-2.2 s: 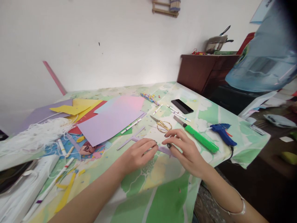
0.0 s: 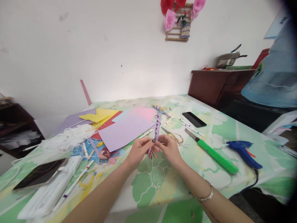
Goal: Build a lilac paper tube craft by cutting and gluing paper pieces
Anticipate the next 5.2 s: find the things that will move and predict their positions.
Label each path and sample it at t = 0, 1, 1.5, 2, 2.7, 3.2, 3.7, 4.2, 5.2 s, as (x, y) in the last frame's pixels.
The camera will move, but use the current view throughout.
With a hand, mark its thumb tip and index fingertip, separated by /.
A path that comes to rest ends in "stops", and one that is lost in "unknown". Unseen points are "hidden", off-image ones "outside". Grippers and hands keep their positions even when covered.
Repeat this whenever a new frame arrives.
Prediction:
left hand: (157, 140)/(160, 145) (163, 156)/(155, 165) (146, 132)/(146, 134) (152, 142)/(154, 138) (154, 143)/(150, 139) (154, 141)/(150, 138) (157, 144)/(155, 140) (157, 144)/(154, 141) (158, 146)/(155, 143)
right hand: (155, 141)/(156, 141) (157, 140)/(158, 138) (156, 141)/(153, 138) (154, 145)/(153, 141) (154, 143)/(155, 143) (156, 141)/(156, 142) (159, 140)/(158, 139) (157, 142)/(159, 138) (157, 141)/(159, 136)

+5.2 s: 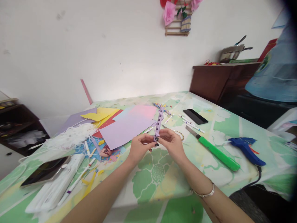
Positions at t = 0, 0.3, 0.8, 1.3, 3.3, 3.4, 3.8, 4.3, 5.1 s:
lilac paper tube with dark dots: (159, 125) (161, 125) (159, 126) (157, 128) (146, 125) stops
blue hot glue gun: (246, 147) (246, 147) (246, 147) (246, 147) hidden (253, 138) (175, 151) (173, 151) (172, 152)
left hand: (158, 143)/(155, 140) (157, 143)/(155, 141) (155, 143)/(154, 134) (155, 144)/(156, 140) (152, 137)/(153, 134) (152, 137)/(153, 135) stops

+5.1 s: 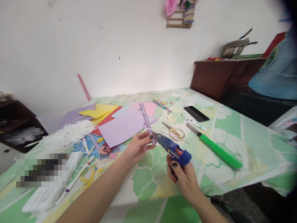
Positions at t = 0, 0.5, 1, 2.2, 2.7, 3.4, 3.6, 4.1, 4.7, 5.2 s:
lilac paper tube with dark dots: (147, 124) (148, 124) (148, 124) (152, 126) (152, 126) (155, 123) (153, 125) (143, 122) stops
blue hot glue gun: (174, 151) (177, 152) hidden (242, 146) stops
left hand: (154, 137)/(156, 134) (155, 137)/(156, 134) (153, 136)/(156, 134) (157, 140)/(158, 139) (157, 141)/(159, 139) (156, 140)/(153, 139) (155, 139)/(153, 137) (151, 134)/(147, 134) (151, 135)/(146, 134) (149, 134)/(147, 132)

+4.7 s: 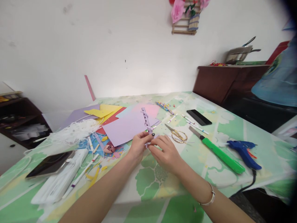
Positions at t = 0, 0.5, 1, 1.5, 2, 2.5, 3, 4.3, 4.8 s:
lilac paper tube with dark dots: (148, 123) (147, 124) (147, 122) (146, 122) (149, 119) (151, 118) (154, 120) (152, 128) (151, 126)
left hand: (155, 136)/(150, 135) (153, 134)/(151, 133) (154, 134)/(152, 132) (154, 134)/(151, 133) (154, 134)/(155, 131) (160, 138)/(160, 134) (156, 142)/(162, 137) (157, 156)/(166, 150) (160, 151)/(163, 143)
right hand: (153, 147)/(150, 149) (160, 138)/(155, 138) (160, 139)/(154, 137) (159, 140)/(154, 137) (161, 134)/(159, 134) (160, 138)/(159, 136) (161, 145)/(161, 143) (162, 155)/(159, 152) (161, 153)/(156, 148)

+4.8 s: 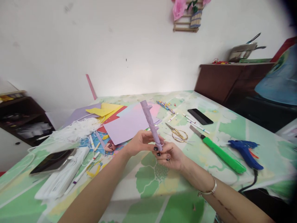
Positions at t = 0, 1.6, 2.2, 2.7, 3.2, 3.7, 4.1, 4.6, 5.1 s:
blue hot glue gun: (245, 150) (245, 150) (226, 150) (201, 150) (170, 138) (177, 138) (172, 140) (180, 139) (185, 138)
left hand: (159, 149)/(163, 142) (156, 135)/(155, 134) (156, 136)/(155, 135) (159, 137)/(158, 136) (161, 138)/(159, 140) (161, 139)/(160, 139) (163, 139)/(160, 142) (163, 140)/(163, 139) (164, 141)/(166, 139)
right hand: (161, 152)/(156, 147) (234, 155)/(254, 156) unknown

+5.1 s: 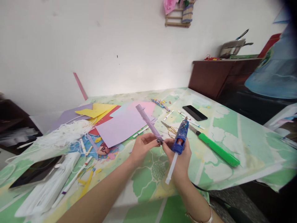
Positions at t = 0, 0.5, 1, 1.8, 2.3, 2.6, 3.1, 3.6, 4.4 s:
lilac paper tube with dark dots: (148, 123) (146, 124) (143, 123) (147, 128) (146, 128) (143, 130) (135, 134) (134, 136) (134, 136)
blue hot glue gun: (181, 136) (180, 137) (194, 142) (185, 142) (185, 139) (187, 140) (201, 167) (197, 168) (194, 168)
left hand: (160, 141)/(161, 139) (160, 141)/(161, 139) (157, 137)/(157, 135) (164, 146)/(163, 142) (162, 148)/(162, 143) (161, 145)/(161, 139) (156, 148)/(157, 142) (156, 152)/(158, 146) (155, 151)/(158, 143)
right hand: (164, 142)/(172, 137) (163, 142)/(172, 139) (178, 143)/(178, 142) (167, 146)/(173, 143) (166, 145)/(173, 144) (171, 145)/(174, 141) (192, 175)/(184, 181) (188, 176)/(184, 192) (185, 176)/(188, 194)

